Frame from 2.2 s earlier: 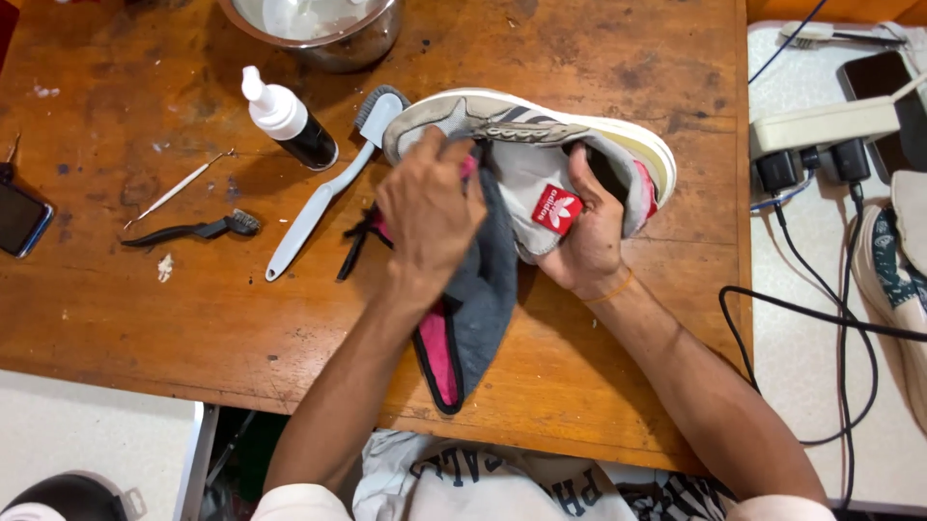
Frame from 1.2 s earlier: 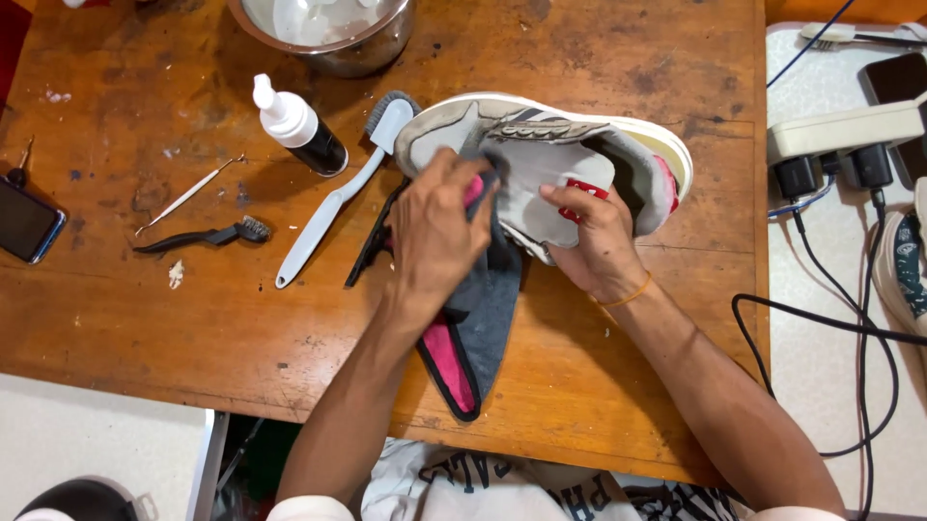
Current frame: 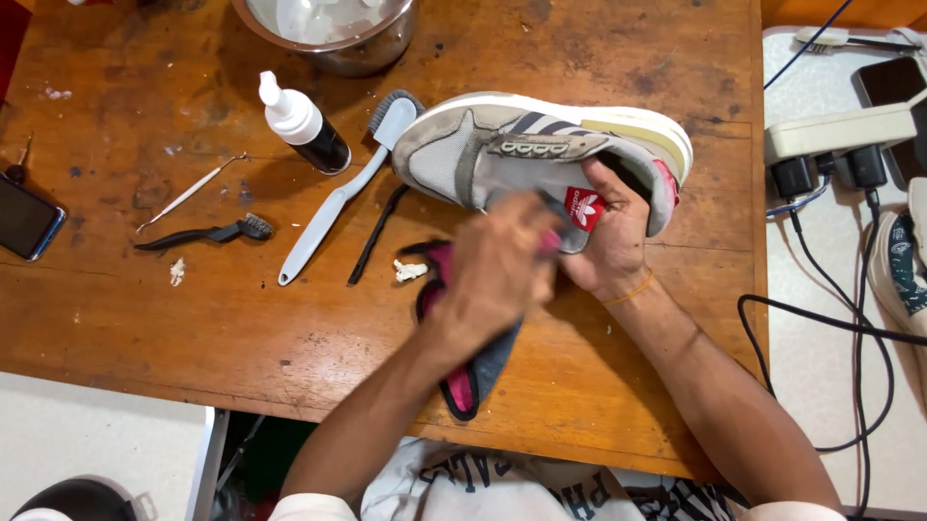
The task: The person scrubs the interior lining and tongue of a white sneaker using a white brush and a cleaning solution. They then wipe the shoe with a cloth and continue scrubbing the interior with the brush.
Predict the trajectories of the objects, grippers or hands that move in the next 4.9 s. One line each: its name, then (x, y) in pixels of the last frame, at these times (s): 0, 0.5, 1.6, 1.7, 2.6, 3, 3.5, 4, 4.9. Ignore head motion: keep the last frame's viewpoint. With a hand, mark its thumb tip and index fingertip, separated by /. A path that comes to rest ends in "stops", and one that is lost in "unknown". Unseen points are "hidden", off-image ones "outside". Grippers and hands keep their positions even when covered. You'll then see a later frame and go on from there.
white and grey sneaker with red tongue label: (542, 159) (545, 157) (545, 157) (544, 159) (537, 200) (548, 231) (554, 250) (559, 240) (566, 236)
grey and pink cloth: (475, 311) (482, 310) (388, 329) (304, 339) (290, 340) stops
black foam bottle with white pump: (306, 127) (306, 127) (306, 127) (306, 127) (306, 127) (314, 123) (538, 207) stops
left hand: (541, 249)/(549, 229) (562, 250)/(571, 230) (333, 281)/(343, 249) (226, 281)/(234, 253) (336, 164)/(241, 93) (349, 144)/(304, 97) (523, 235)/(585, 136) (531, 238)/(597, 149) (548, 230)/(582, 170)
right hand: (596, 141)/(552, 145) (616, 130)/(564, 141) (537, 216)/(541, 151) (545, 200)/(554, 152) (573, 195)/(582, 179) (577, 201)/(566, 162) (579, 195)/(577, 164) (605, 196)/(591, 165) (600, 202)/(576, 170)

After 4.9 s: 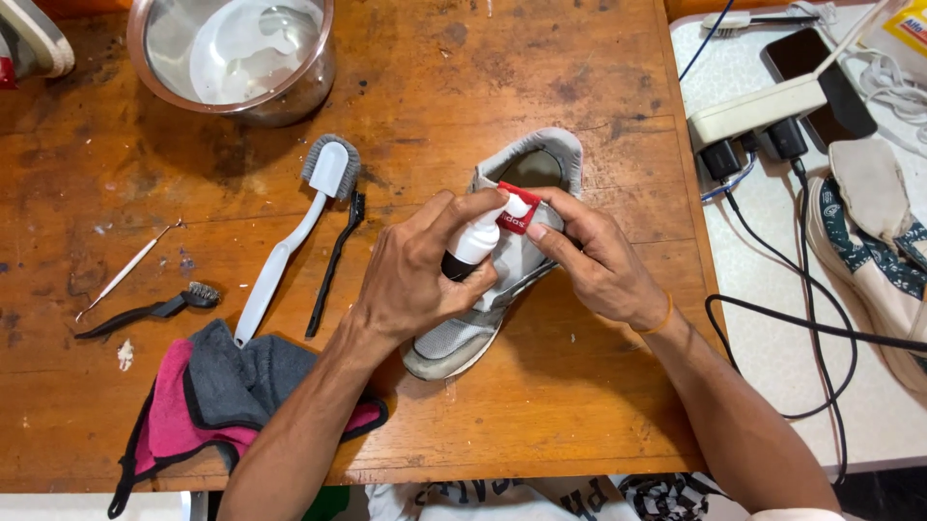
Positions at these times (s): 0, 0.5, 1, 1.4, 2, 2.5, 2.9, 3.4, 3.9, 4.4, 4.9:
white and grey sneaker with red tongue label: (500, 263) (484, 250) (489, 264) (493, 265) stops
black foam bottle with white pump: (474, 243) (183, 172) (180, 206) stops
white scrub brush with grey bristles: (295, 237) (295, 237) (295, 237) (291, 236) (208, 132) (214, 65) (234, 62) (191, 46) (177, 83) (183, 109) (185, 99)
left hand: (483, 258)/(503, 198) (222, 158)/(116, 116) (200, 143)/(18, 125) (326, 236)/(306, 201) (260, 108)/(253, 60) (240, 32)/(246, 38) (279, 65)/(270, 69) (230, 65)/(217, 76) (232, 99)/(201, 95) (231, 105)/(207, 106) (216, 112)/(212, 124)
right hand: (526, 226)/(499, 197) (521, 229)/(520, 196) (527, 229)/(520, 199) (528, 228)/(514, 190) (511, 236)/(517, 198) (514, 240)/(513, 209) (514, 236)/(514, 200) (514, 236)/(515, 192) (514, 235)/(515, 194) (507, 245)/(512, 194) (526, 239)/(520, 207)

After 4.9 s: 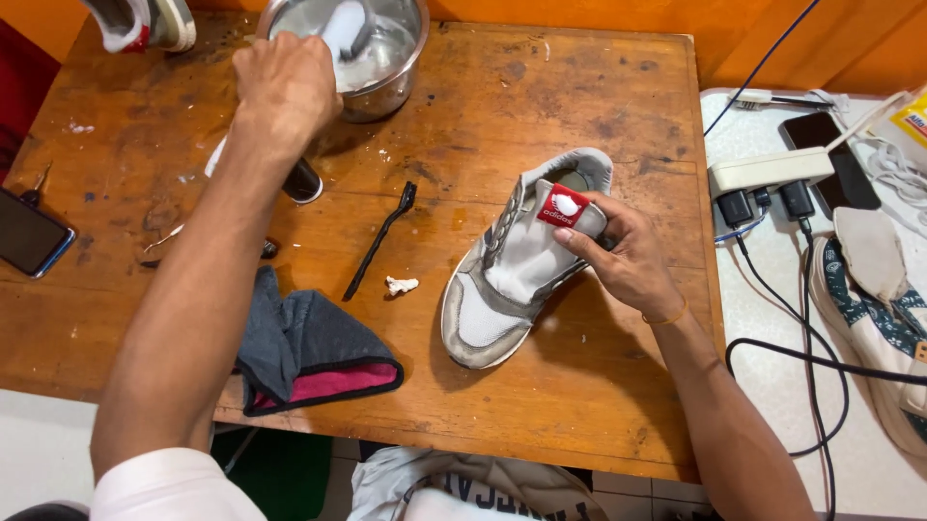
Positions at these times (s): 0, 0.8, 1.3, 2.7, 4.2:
white scrub brush with grey bristles: (293, 84) (301, 114) (321, 113) (338, 125) (343, 128)
left hand: (310, 100)/(305, 109) (321, 122)/(317, 111) (333, 124)/(330, 92) (351, 120)/(347, 66) (353, 143)/(342, 66)

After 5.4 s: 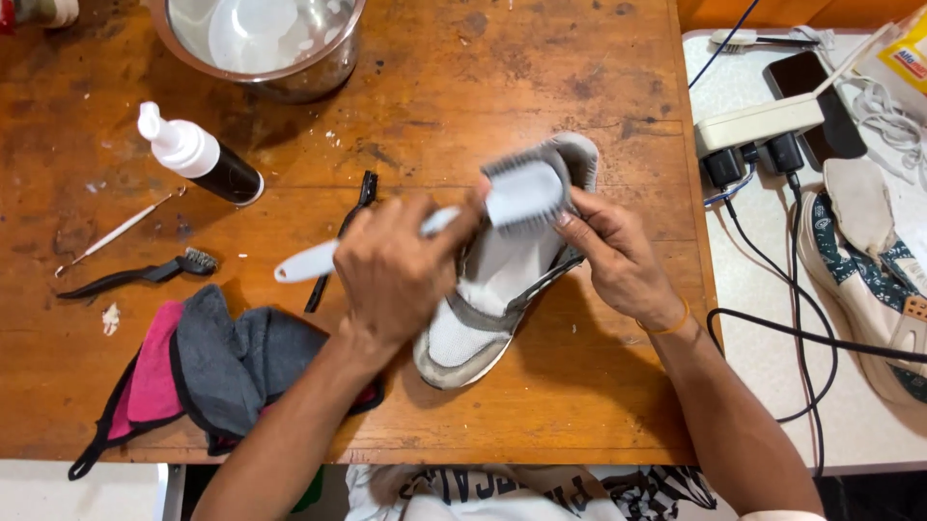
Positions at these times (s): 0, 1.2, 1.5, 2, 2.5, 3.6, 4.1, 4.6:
white scrub brush with grey bristles: (427, 224) (436, 241) (417, 222) (422, 221) (426, 228) (410, 212) (411, 216) (416, 216)
left hand: (477, 215)/(481, 187) (466, 223)/(495, 206) (464, 217)/(491, 191) (479, 223)/(487, 185) (462, 225)/(478, 194) (431, 227)/(482, 190) (436, 220)/(483, 191) (437, 231)/(489, 201)
right hand: (556, 219)/(535, 211) (570, 222)/(542, 208) (565, 225)/(541, 194) (556, 226)/(532, 204) (564, 223)/(536, 187) (555, 226)/(527, 195) (553, 228)/(522, 198) (549, 224)/(519, 199)

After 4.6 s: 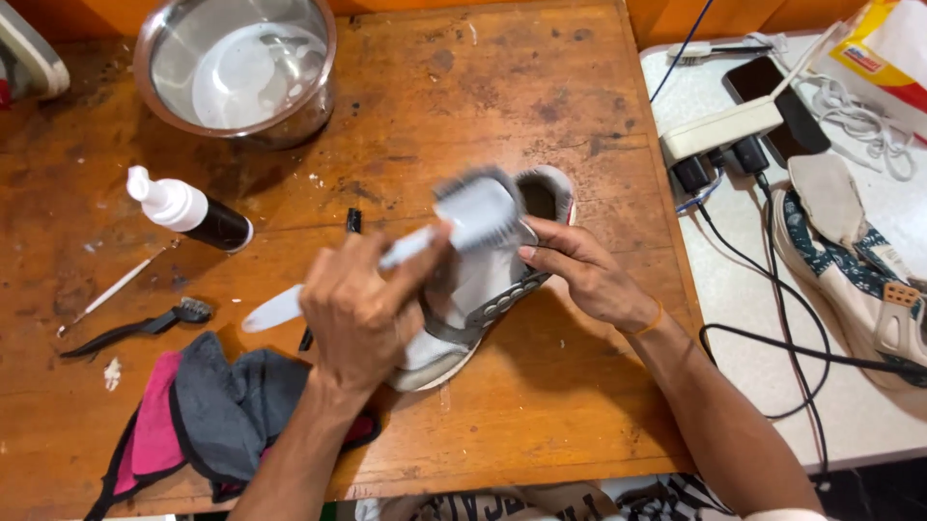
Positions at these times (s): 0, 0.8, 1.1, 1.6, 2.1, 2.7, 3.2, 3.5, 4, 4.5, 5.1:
white scrub brush with grey bristles: (391, 256) (417, 277) (403, 271) (404, 274) (403, 273) (386, 258) (397, 270) (382, 256) (384, 260) (387, 256) (371, 253)
left hand: (412, 268)/(458, 236) (417, 276)/(450, 260) (411, 274)/(448, 256) (414, 276)/(453, 254) (415, 271)/(444, 253) (407, 263)/(440, 232) (416, 275)/(447, 247) (401, 276)/(436, 250) (410, 272)/(439, 244) (416, 268)/(445, 241) (384, 247)/(413, 215)
right hand: (522, 250)/(491, 229) (528, 257)/(499, 232) (532, 259)/(502, 220) (511, 272)/(486, 219) (502, 257)/(489, 246) (514, 249)/(487, 222) stops

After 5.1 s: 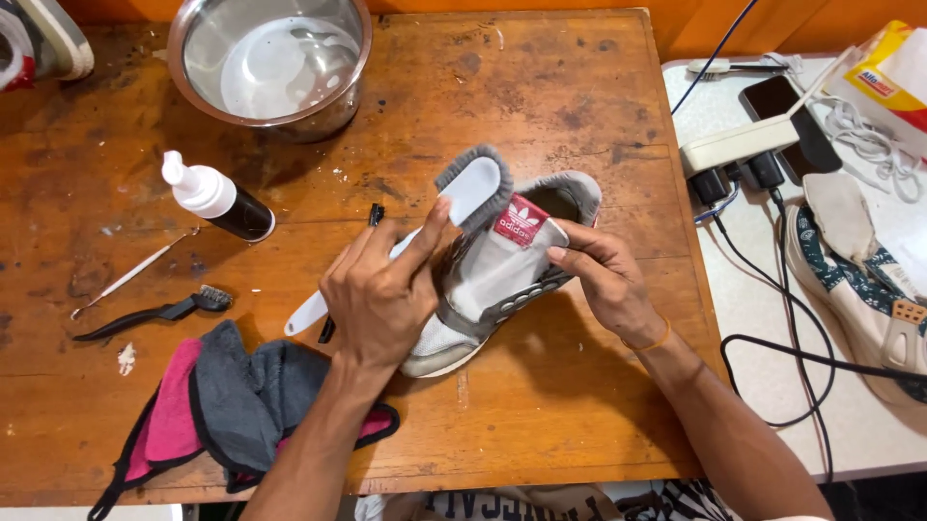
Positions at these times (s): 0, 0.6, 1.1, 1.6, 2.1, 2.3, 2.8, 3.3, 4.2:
white scrub brush with grey bristles: (406, 246) (453, 280) (458, 283) (433, 270) (436, 259) (415, 243) (402, 238) (438, 263) (410, 249)
left hand: (418, 241)/(450, 211) (465, 279)/(488, 249) (466, 285)/(497, 256) (440, 261)/(480, 231) (439, 258)/(477, 230) (432, 252)/(468, 217) (428, 253)/(456, 235) (446, 264)/(475, 242) (425, 255)/(458, 235)

